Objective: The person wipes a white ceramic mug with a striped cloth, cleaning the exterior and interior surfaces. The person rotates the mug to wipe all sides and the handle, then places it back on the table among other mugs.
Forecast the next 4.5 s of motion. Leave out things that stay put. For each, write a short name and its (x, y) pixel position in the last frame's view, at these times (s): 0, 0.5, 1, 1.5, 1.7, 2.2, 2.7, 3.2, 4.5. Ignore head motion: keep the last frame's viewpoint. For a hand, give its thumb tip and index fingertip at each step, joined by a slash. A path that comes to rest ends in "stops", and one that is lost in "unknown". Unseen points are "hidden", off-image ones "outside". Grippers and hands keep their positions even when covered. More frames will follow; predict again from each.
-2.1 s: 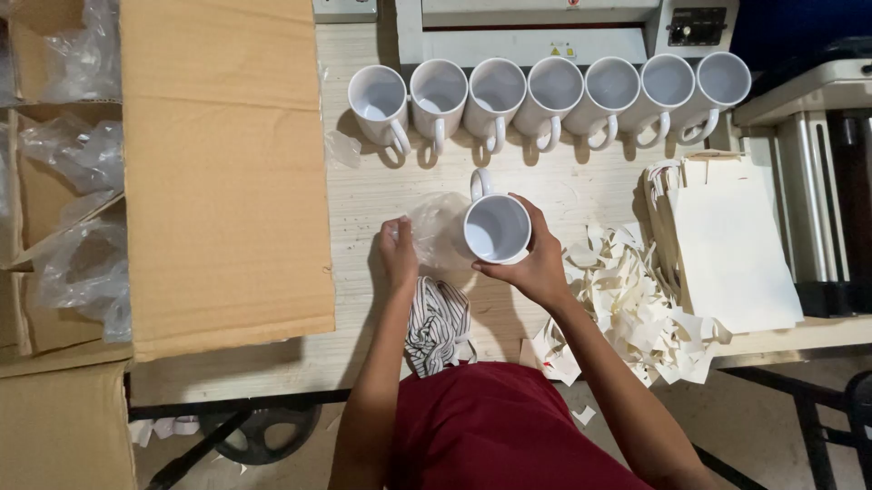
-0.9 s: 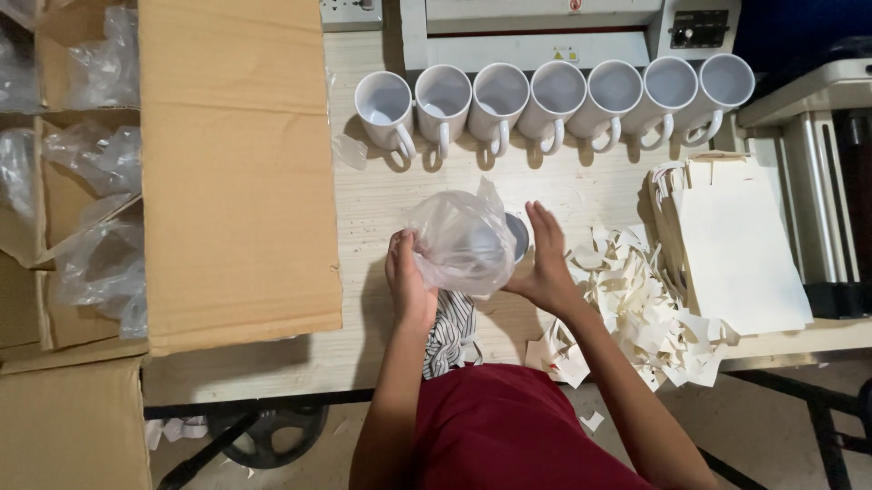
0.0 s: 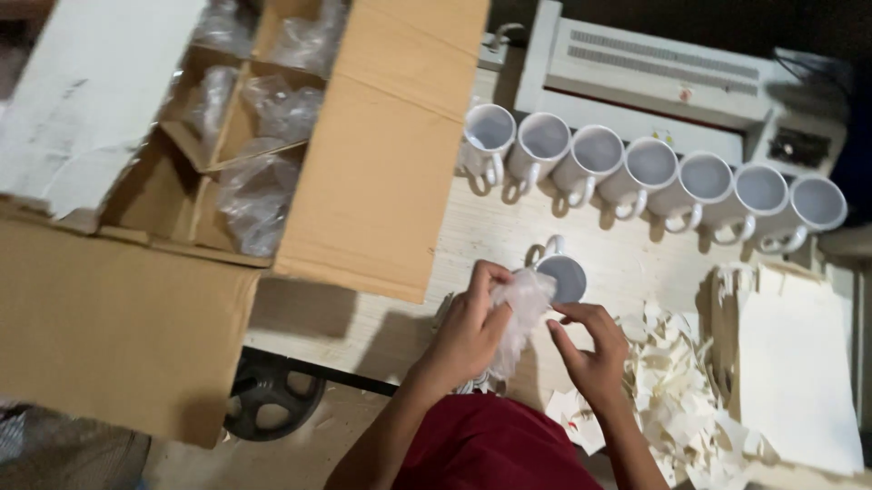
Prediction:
clear plastic bag: (519, 313) (246, 215) (209, 170) (175, 145) (182, 141) (184, 135) (187, 154) (164, 182) (164, 182)
striped cloth: (454, 333) (454, 333) (454, 333) (454, 333) (454, 333) (454, 333) (454, 333) (454, 333) (669, 375)
left hand: (503, 303)/(502, 278) (206, 254)/(226, 231) (209, 195)/(206, 210) (172, 179)/(169, 173) (197, 170)/(190, 170) (200, 141)/(189, 202) (194, 198)/(185, 186) (491, 417)/(480, 397) (558, 370)/(549, 314)
right hand: (551, 323)/(561, 306) (576, 318)/(578, 309) (567, 323)/(568, 314) (567, 323)/(567, 316) (566, 326)/(566, 318) (568, 327)/(567, 321) (553, 337)/(551, 329) (483, 371)/(483, 352) (645, 362)/(649, 347)

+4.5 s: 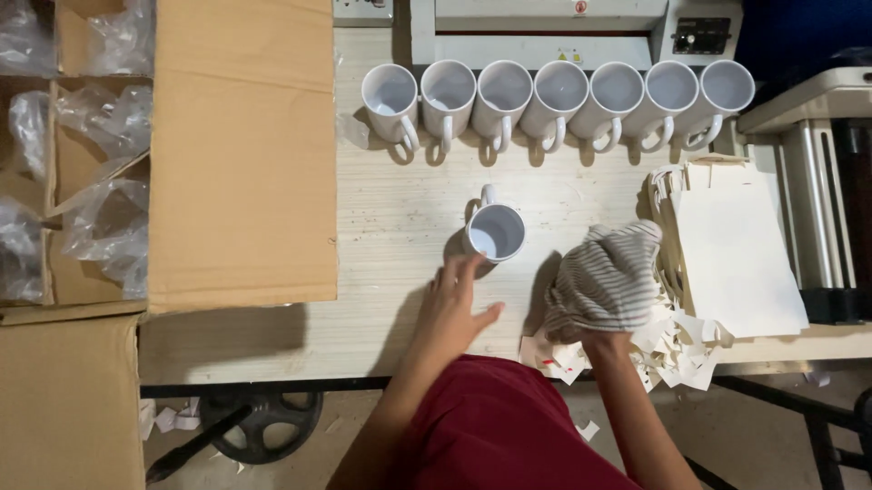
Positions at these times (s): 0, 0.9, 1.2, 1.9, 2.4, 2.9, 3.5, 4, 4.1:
white ceramic mug: (495, 233) (495, 241) (489, 246) (430, 248) (429, 247) (437, 247) (443, 240) (451, 240) (457, 238)
striped cloth: (604, 279) (547, 266) (544, 274) (490, 250) (480, 238) (485, 239) (484, 238) (478, 234) (479, 224)
left hand: (501, 309)/(478, 257) (505, 265)/(470, 215) (497, 266)/(469, 218) (449, 269)/(402, 222) (441, 268)/(399, 225) (449, 267)/(402, 227) (447, 261)/(412, 218) (443, 253)/(427, 212) (456, 248)/(431, 209)
right hand: (581, 272)/(583, 256) (528, 256)/(521, 254) (519, 274)/(518, 263) (458, 292)/(454, 253) (450, 270)/(444, 241) (453, 249)/(452, 222) (454, 255)/(456, 223) (443, 231)/(439, 192) (456, 221)/(441, 189)

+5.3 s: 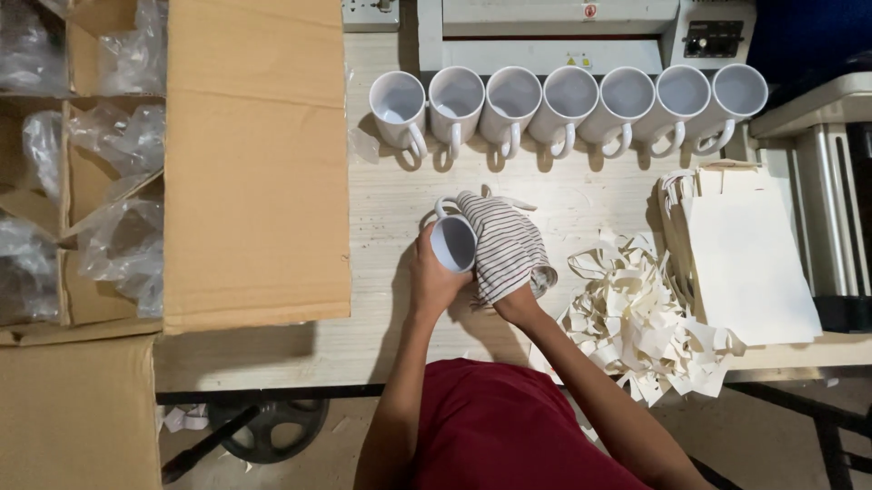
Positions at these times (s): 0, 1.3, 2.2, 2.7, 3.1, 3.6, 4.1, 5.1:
white ceramic mug: (454, 242) (486, 258) (488, 255) (494, 246) (492, 244) (492, 246) (502, 251) (496, 245)
striped cloth: (505, 246) (521, 239) (532, 279) (512, 276) (537, 267) (554, 261) (513, 307) (539, 240)
left hand: (472, 268)/(436, 221) (501, 287)/(470, 228) (477, 274)/(479, 226) (471, 265)/(500, 224) (489, 282)/(499, 213) (490, 281)/(500, 216) (481, 275)/(521, 229) (501, 287)/(510, 218)
right hand: (480, 264)/(483, 235) (503, 250)/(499, 225) (507, 284)/(502, 272) (492, 304)/(488, 263) (542, 296)/(523, 280) (517, 319)/(516, 296) (495, 256)/(486, 257) (494, 270)/(482, 256)

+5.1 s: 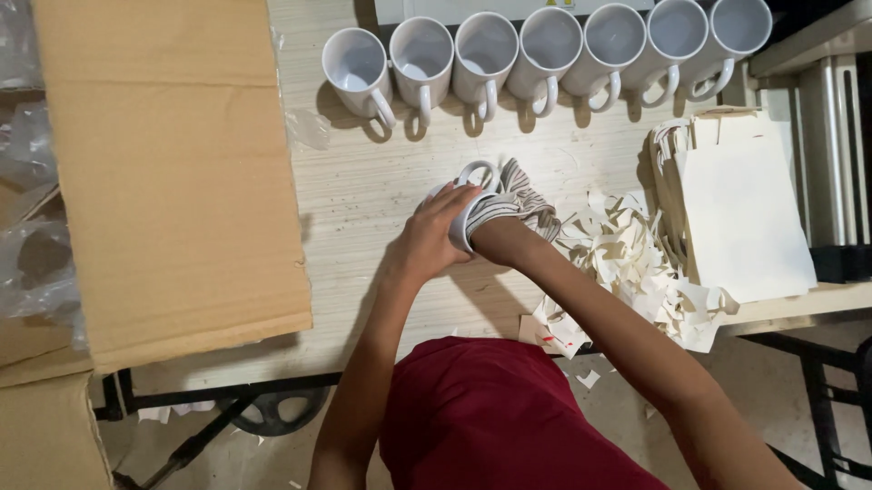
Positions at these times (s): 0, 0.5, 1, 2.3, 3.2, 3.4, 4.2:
striped cloth: (514, 204) (504, 196) (501, 197) (504, 229) (507, 236) (489, 249) (499, 267)
left hand: (473, 263)/(479, 188) (467, 255)/(460, 181) (467, 255)/(461, 183) (463, 257)/(474, 200) (470, 265)/(487, 198) (457, 246)/(487, 199) (479, 272)/(491, 211)
right hand: (467, 239)/(454, 224) (462, 235)/(458, 224) (455, 235)/(457, 239) (467, 248)/(457, 253) (467, 260)/(452, 244) (475, 207)/(456, 221) (448, 238)/(439, 228)

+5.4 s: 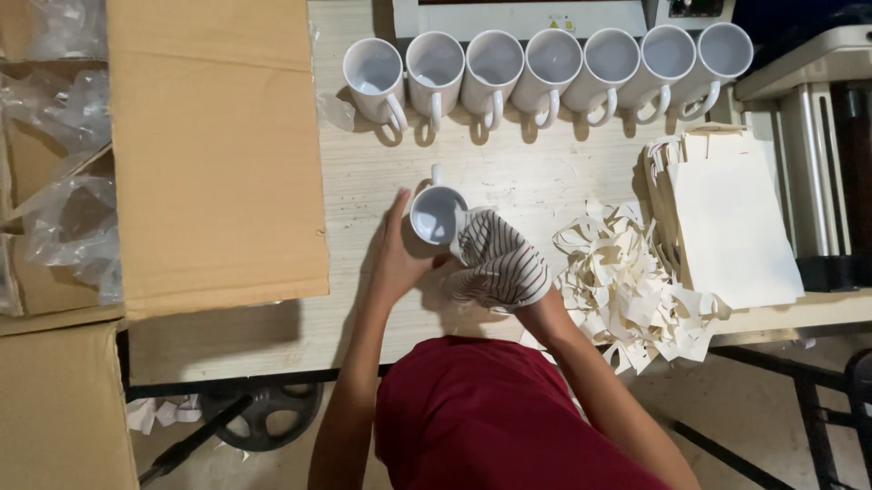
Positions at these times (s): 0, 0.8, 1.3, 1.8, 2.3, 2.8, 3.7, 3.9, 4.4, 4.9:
white ceramic mug: (437, 216) (431, 212) (431, 210) (462, 223) (486, 230) (474, 239) (479, 251) (479, 261) (500, 217) (498, 245)
striped cloth: (499, 261) (361, 277) (379, 218) (404, 225) (432, 222) (446, 276) (412, 244) (430, 244) (419, 259) (439, 213)
left hand: (446, 253)/(405, 189) (330, 294)/(347, 252) (391, 205)/(405, 199) (438, 232)/(435, 217) (446, 228)/(455, 215) (431, 235)/(465, 244) (478, 245)/(487, 234) (441, 225)/(477, 223) (493, 255)/(502, 249) (421, 217)/(441, 197)
right hand: (489, 274)/(484, 266) (431, 384)/(405, 356) (435, 218)/(439, 175) (469, 236)/(471, 219) (512, 222)/(502, 206) (509, 222)/(489, 225) (516, 255)/(517, 271) (547, 239)/(539, 264) (579, 230)/(559, 256) (572, 244)/(560, 277)

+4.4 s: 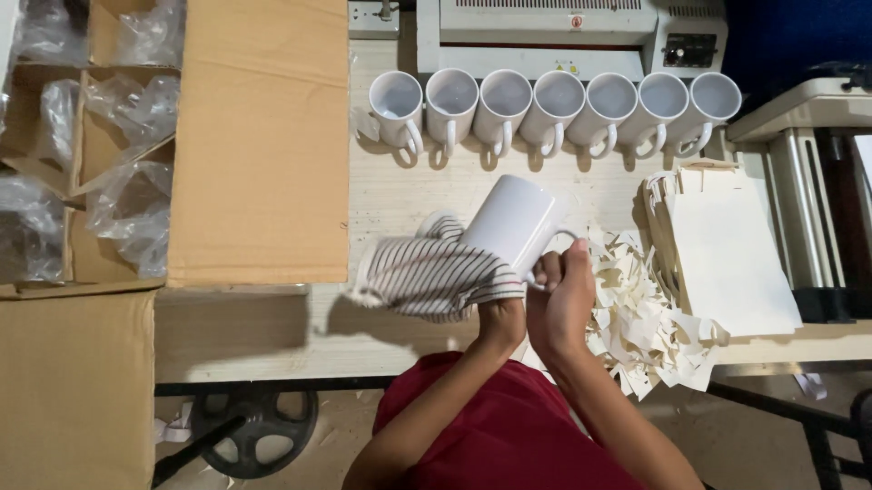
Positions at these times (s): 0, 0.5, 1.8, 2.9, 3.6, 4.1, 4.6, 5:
white ceramic mug: (512, 227) (510, 252) (503, 300) (487, 303) (493, 241) (506, 243) (518, 262) (534, 243)
striped cloth: (433, 272) (455, 229) (450, 254) (514, 229) (434, 238) (454, 260) (457, 247) (439, 248)
left hand: (504, 271)/(512, 266) (439, 230)/(457, 215) (474, 248)/(484, 257) (475, 280)/(494, 279) (443, 239)/(472, 245) (492, 271)/(496, 260) (499, 263)/(504, 259) (496, 282)/(500, 282)
right hand: (584, 240)/(566, 264) (578, 253)/(567, 283) (526, 298)/(550, 300) (592, 365)/(577, 370) (578, 267)/(554, 288) (502, 287)/(503, 270) (538, 263)/(532, 229) (544, 245)/(550, 213)

